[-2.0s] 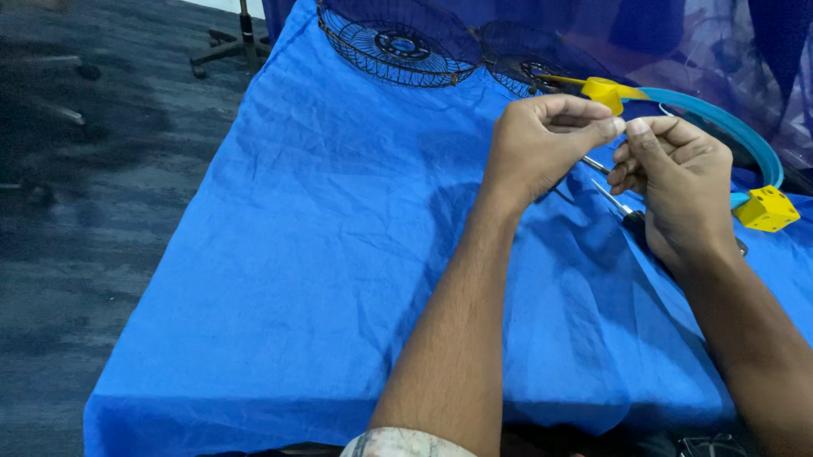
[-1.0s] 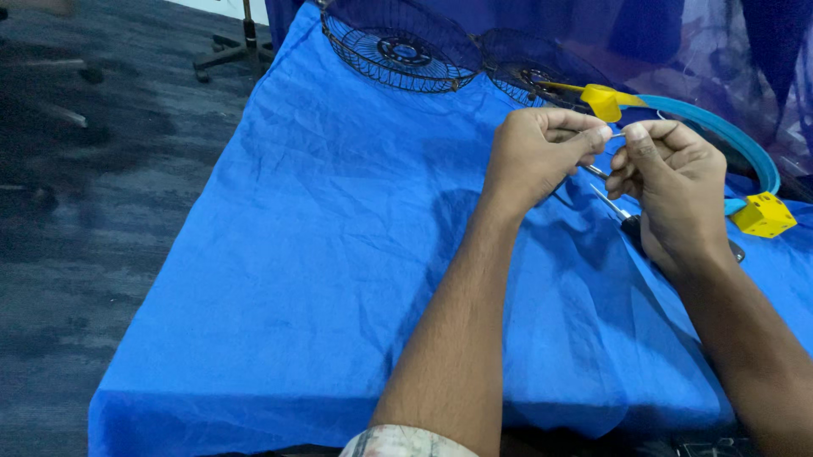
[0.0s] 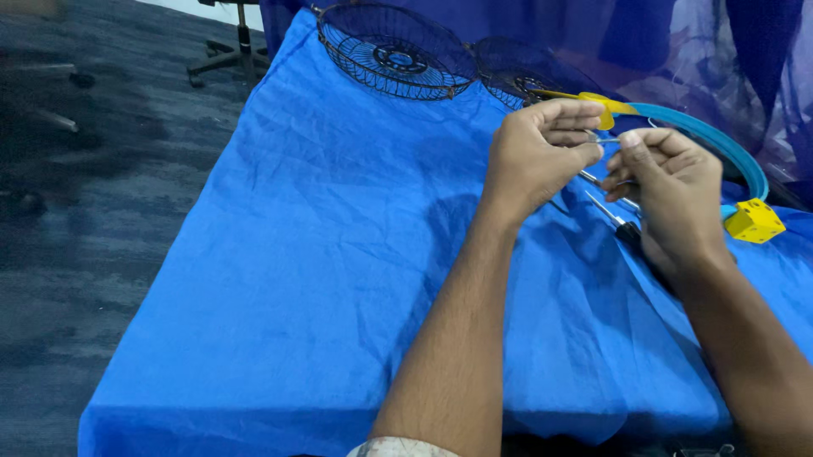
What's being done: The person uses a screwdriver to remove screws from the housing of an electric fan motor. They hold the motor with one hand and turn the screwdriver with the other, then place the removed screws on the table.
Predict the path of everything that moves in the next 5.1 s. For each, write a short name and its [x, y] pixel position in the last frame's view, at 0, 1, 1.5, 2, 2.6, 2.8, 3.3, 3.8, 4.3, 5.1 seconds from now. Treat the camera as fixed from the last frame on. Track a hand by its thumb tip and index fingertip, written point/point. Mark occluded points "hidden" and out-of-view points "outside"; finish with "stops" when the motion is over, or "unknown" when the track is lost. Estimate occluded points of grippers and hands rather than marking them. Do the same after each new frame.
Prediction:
small metal fan motor: hidden [565, 142] [542, 124] [537, 122] [538, 128] [537, 126] [533, 125] [529, 127] stops
black-handled screwdriver: [629, 234] [637, 233] [663, 198] [655, 187] [626, 191] [624, 190] [619, 186] [614, 187] [615, 193] [617, 197]
long silver screw: [608, 140] [671, 210] stops
left hand: [606, 139]/[601, 103] [587, 146]/[552, 109] [569, 129]/[539, 93] [553, 136]/[532, 86] [548, 135]/[536, 94] [548, 141]/[535, 94] [548, 138]/[529, 94] [548, 144]/[526, 95] [551, 150]/[530, 100] [553, 148]/[532, 110]
right hand: [626, 141]/[619, 149] [640, 253]/[654, 250] [672, 206]/[661, 222] [674, 195]/[658, 207] [647, 209]/[649, 212] [645, 207]/[647, 210] [640, 203]/[637, 210] [631, 203]/[632, 210] [653, 196]/[620, 229] [658, 198]/[615, 233]

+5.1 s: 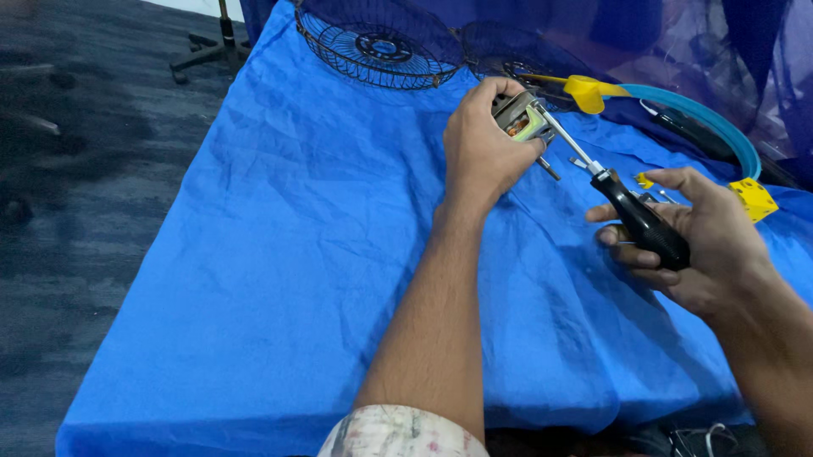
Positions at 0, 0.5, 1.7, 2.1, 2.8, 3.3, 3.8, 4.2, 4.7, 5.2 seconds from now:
black-handled screwdriver: [608, 183] [612, 175] [608, 170] [604, 173] [607, 160] [604, 167] [605, 172] [608, 165] [606, 170] [606, 172]
left hand: [541, 134]/[518, 94] [540, 130]/[513, 86] [527, 125]/[510, 87] [525, 124]/[506, 85] [521, 120]/[505, 82] [525, 123]/[507, 81] [527, 123]/[512, 86] stops
right hand: [652, 183]/[607, 220] [650, 178]/[616, 201] [648, 181]/[625, 172] [656, 173]/[625, 191] [654, 181]/[645, 170] [653, 178]/[616, 187] [651, 175]/[605, 196] [659, 175]/[636, 177] [646, 192]/[633, 183] [644, 186]/[626, 182]

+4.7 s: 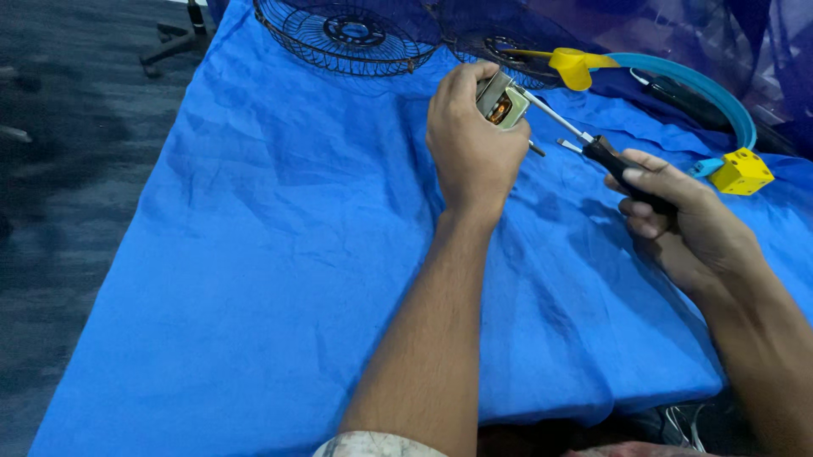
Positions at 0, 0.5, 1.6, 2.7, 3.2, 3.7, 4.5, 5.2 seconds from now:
small metal fan motor: [499, 104] [497, 105] [504, 103] [507, 105] [512, 106] [515, 105] [521, 111] [520, 109]
black-handled screwdriver: [598, 150] [598, 152] [606, 148] [611, 150] [622, 145] [626, 142] [641, 137] [642, 131]
left hand: [509, 107]/[492, 70] [510, 109]/[489, 71] [518, 113]/[497, 70] [523, 115]/[499, 78] [528, 114]/[506, 76] [529, 113]/[508, 73] stops
right hand: [641, 172]/[627, 162] [639, 166]/[620, 162] [658, 172]/[640, 161] [663, 174]/[653, 154] [680, 164]/[685, 139] [727, 149]/[672, 164] [723, 139]/[700, 153] [694, 144]/[714, 128]

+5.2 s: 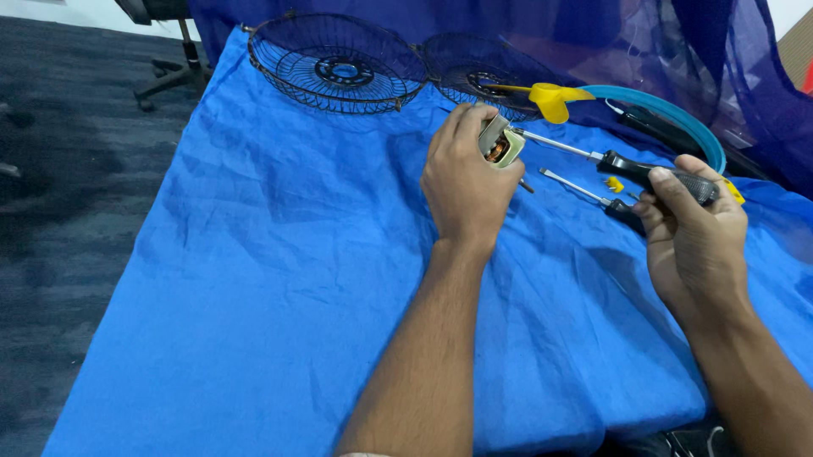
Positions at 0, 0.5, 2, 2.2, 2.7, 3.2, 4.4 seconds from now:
small metal fan motor: [498, 145] [489, 140] [485, 130] stops
black-handled screwdriver: [614, 163] [610, 143] [610, 145] [600, 148] stops
left hand: [509, 152]/[491, 112] [499, 150]/[481, 110] [498, 142]/[473, 104] stops
right hand: [661, 176]/[678, 160] [673, 141]/[657, 150] [665, 150]/[648, 148] [657, 153]/[642, 151] [646, 155]/[634, 150] [650, 156]/[639, 158] [650, 157]/[639, 159]

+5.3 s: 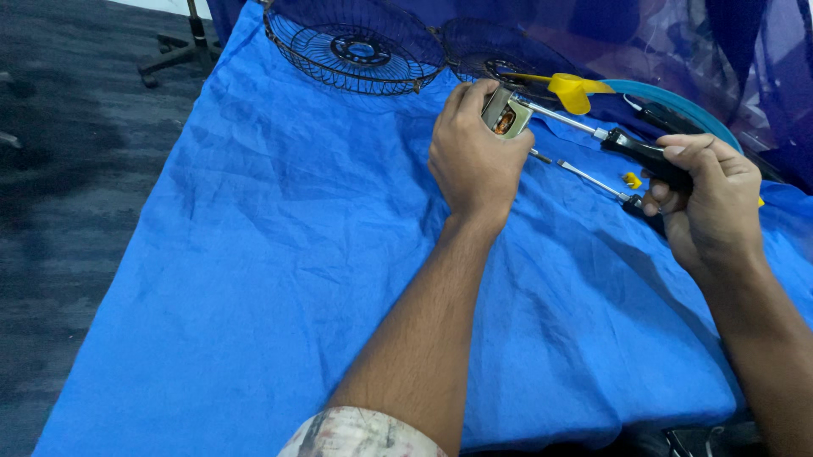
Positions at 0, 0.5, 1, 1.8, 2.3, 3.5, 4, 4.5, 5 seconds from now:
right hand: [676, 150]/[664, 154] [670, 144]/[640, 145] [646, 151]/[624, 148] [676, 150]/[662, 137] [666, 153]/[665, 138] [677, 141]/[666, 125] [670, 148]/[665, 130] [680, 143]/[666, 131] [681, 144]/[662, 131]

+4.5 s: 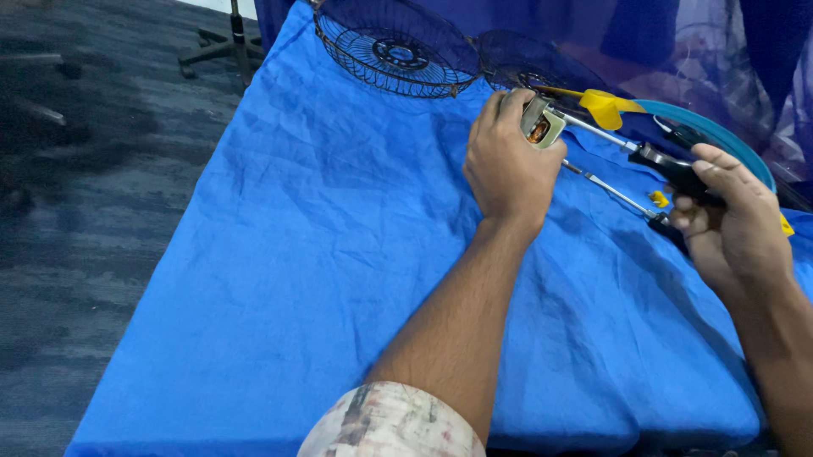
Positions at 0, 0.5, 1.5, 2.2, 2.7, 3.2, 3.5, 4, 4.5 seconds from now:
small metal fan motor: [539, 124] [536, 126] [538, 124] [536, 124] [528, 120] [514, 114] [524, 115] stops
black-handled screwdriver: [645, 154] [640, 157] [655, 120] [650, 126] [641, 136] [649, 127] [641, 130] [651, 128] [633, 136]
left hand: [547, 136]/[530, 95] [545, 136]/[528, 97] [548, 134]/[531, 94] [546, 134]/[526, 96] [540, 127]/[517, 91] [531, 118]/[500, 86] [537, 123]/[513, 88] stops
right hand: [705, 170]/[691, 157] [706, 170]/[688, 156] [711, 130]/[706, 115] [698, 127]/[696, 121] [680, 145]/[687, 131] [684, 144]/[689, 143] [677, 145]/[683, 144] [686, 141]/[690, 145] [668, 143]/[671, 144]

